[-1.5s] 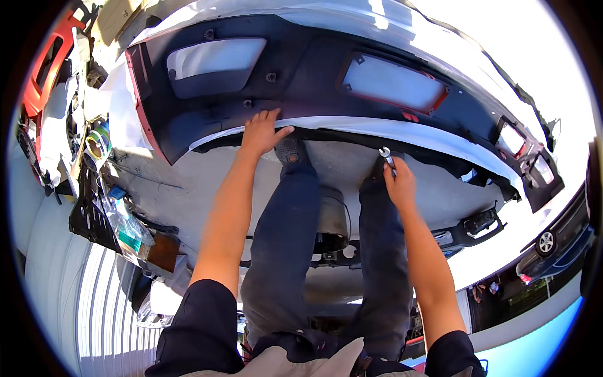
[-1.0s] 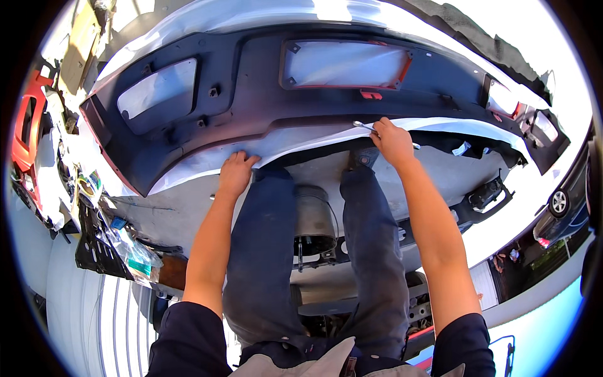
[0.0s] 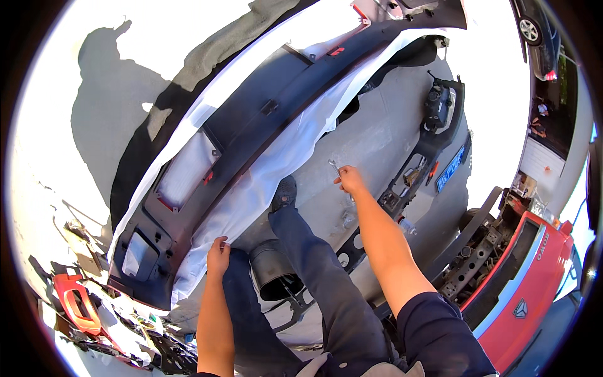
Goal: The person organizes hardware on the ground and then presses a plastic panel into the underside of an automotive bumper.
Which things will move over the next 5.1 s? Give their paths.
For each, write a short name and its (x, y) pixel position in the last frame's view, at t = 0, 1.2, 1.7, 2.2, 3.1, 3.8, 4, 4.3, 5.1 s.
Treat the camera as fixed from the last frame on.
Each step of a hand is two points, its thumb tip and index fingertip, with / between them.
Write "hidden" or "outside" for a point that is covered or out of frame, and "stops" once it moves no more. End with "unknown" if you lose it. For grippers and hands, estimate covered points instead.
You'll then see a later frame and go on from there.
silver combination wrench: (339, 173) (353, 157) stops
small cardboard box: hidden (417, 181) (417, 181) (417, 181) (417, 181) (415, 179) (413, 179) (401, 176) (391, 178)
left hand: (227, 244)/(225, 238) (203, 367)/(197, 359) (262, 327)/(248, 315) (316, 331)/(287, 316) (538, 195)/(532, 155) (462, 154)/(462, 150) (459, 150)/(458, 148) stops
right hand: (340, 170)/(337, 172) outside/(357, 374) outside (420, 361)/(417, 355) (415, 205)/(408, 205) (401, 179)/(401, 180) (406, 183)/(401, 181) (396, 184)/(393, 180) (389, 182)/(387, 178)

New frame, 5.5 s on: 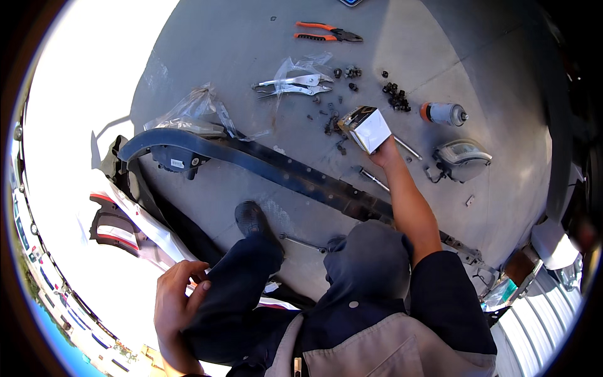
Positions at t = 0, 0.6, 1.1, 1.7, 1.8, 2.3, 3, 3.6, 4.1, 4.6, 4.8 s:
small cardboard box: (365, 129) (353, 127) (382, 41) (389, 45) stops
long socket extension bar: (406, 147) (406, 147) (406, 147) (406, 147) (406, 147) (406, 147) (406, 147) (406, 147) (406, 147) (392, 136) (395, 133)
small metal clip: hidden hidden hidden hidden hidden (345, 117) (348, 118) (367, 136) (371, 133) stops
left hand: (206, 282)/(204, 270) (206, 289)/(202, 278) (209, 293)/(203, 282) (205, 293)/(201, 283) (205, 294)/(201, 283) (207, 299)/(200, 287) (210, 296)/(203, 284) stops
right hand: (377, 121)/(365, 121) (378, 113)/(368, 121) (372, 65)/(376, 54) (346, 107)/(346, 97) (336, 112)/(336, 103) (350, 115)/(355, 110) (356, 115)/(358, 111) (369, 140)/(373, 134) (372, 137)/(377, 134) (390, 136)/(395, 128) (392, 131)/(396, 125)

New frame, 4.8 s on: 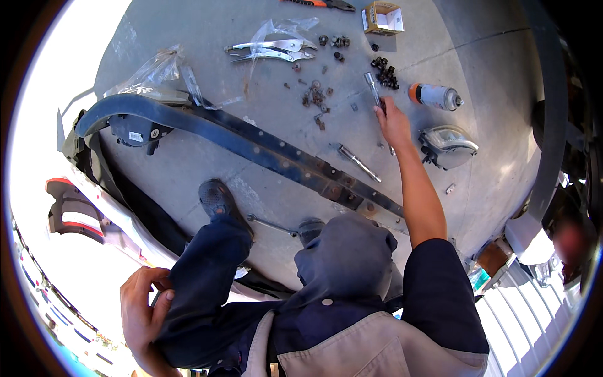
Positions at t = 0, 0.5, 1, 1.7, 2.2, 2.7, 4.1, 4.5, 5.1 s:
long socket extension bar: (381, 110) (394, 114) (389, 117) (386, 118) (382, 118) (390, 107) (390, 107) (390, 107) (400, 107)
small metal clip: hidden hidden hidden hidden hidden hidden (324, 107) (343, 109) (343, 109)
right hand: (376, 109)/(380, 103) (387, 111)/(384, 106) (382, 111)/(382, 110) (371, 108)/(373, 107) (382, 122)/(387, 117) (355, 109)/(356, 100) (326, 111)/(327, 104) (362, 106)/(369, 99) (386, 104)/(392, 103)

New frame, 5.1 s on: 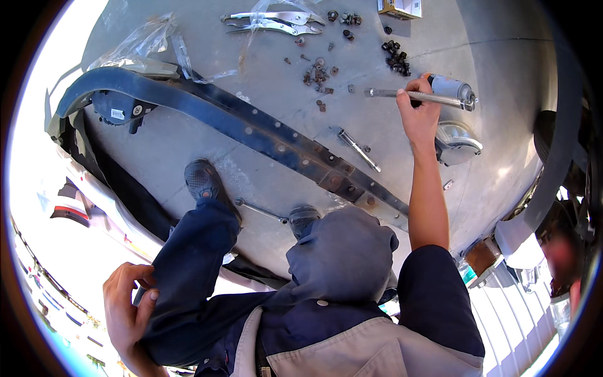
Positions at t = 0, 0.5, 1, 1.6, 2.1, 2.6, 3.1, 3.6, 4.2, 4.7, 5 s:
long socket extension bar: (415, 96) (384, 102) (380, 93) (371, 91) stops
handful of rusty clips and bolts: hidden hidden hidden hidden (339, 71) (351, 88) (340, 93) (343, 101) (358, 113) (424, 132) (418, 132)
few rusty fasteners: hidden hidden hidden hidden hidden hidden hidden hidden (332, 75) (319, 73) (321, 75)
left hand: (154, 288)/(149, 274) (151, 285)/(146, 271) (150, 287)/(147, 272) (151, 288)/(148, 274) (151, 288)/(148, 275) (151, 289)/(147, 273) (155, 288)/(146, 274) (154, 288)/(147, 274) (257, 119)/(269, 95) (307, 77)/(314, 60) (308, 77)/(315, 62)
right hand: (399, 91)/(404, 91) (367, 91)/(369, 89) (380, 100)/(388, 98) (349, 100)/(355, 90) (338, 77)/(339, 65) (357, 81)/(352, 81) (335, 97)/(340, 89) (331, 109)/(336, 100) (353, 104)/(352, 108) (431, 114)/(421, 125) (427, 117)/(416, 119)

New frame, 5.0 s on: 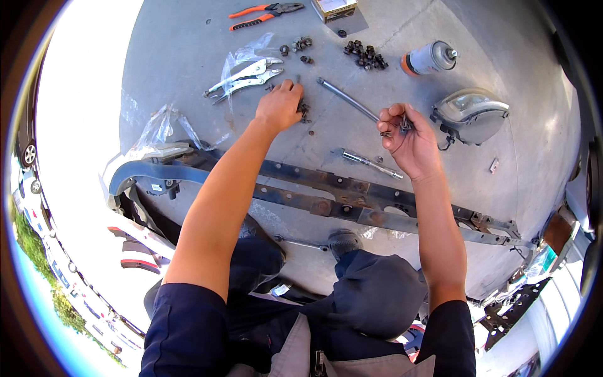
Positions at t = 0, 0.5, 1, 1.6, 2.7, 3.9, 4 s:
handful of rusty clips and bolts: (404, 124) (369, 135) (381, 137) (390, 152) hidden hidden hidden
few rusty fasteners: (302, 108) (303, 111) (291, 117) (285, 116) (200, 302) hidden hidden
left hand: (297, 113)/(296, 98) (300, 114)/(299, 102) (288, 123)/(289, 113) (284, 121)/(283, 110) (203, 296)/(205, 296) (204, 263)/(207, 259) (205, 263)/(208, 259)
right hand: (407, 104)/(395, 112) (365, 113)/(355, 123) (382, 120)/(371, 128) (386, 135)/(374, 136) (173, 185)/(174, 189) (198, 260)/(194, 254) (200, 260)/(196, 254)

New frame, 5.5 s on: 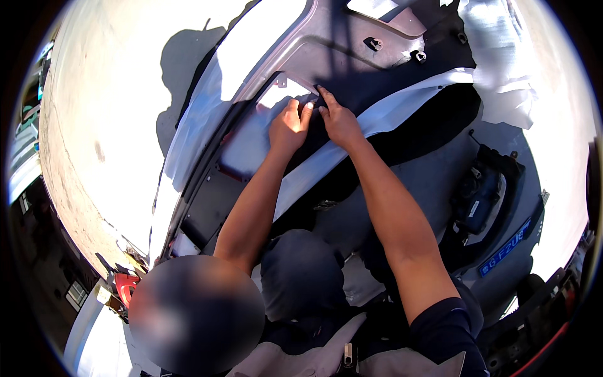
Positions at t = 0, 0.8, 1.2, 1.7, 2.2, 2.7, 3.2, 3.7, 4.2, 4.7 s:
few rusty fasteners: hidden (305, 108) (308, 105) (285, 111) (285, 99) (290, 103) (279, 90) stops
left hand: (312, 103)/(304, 110) (311, 115)/(298, 120) (312, 119)/(300, 120) (287, 108)/(292, 104) (280, 93)/(285, 89) (283, 92)/(288, 87) (281, 88)/(285, 84) (283, 91)/(283, 86) stops

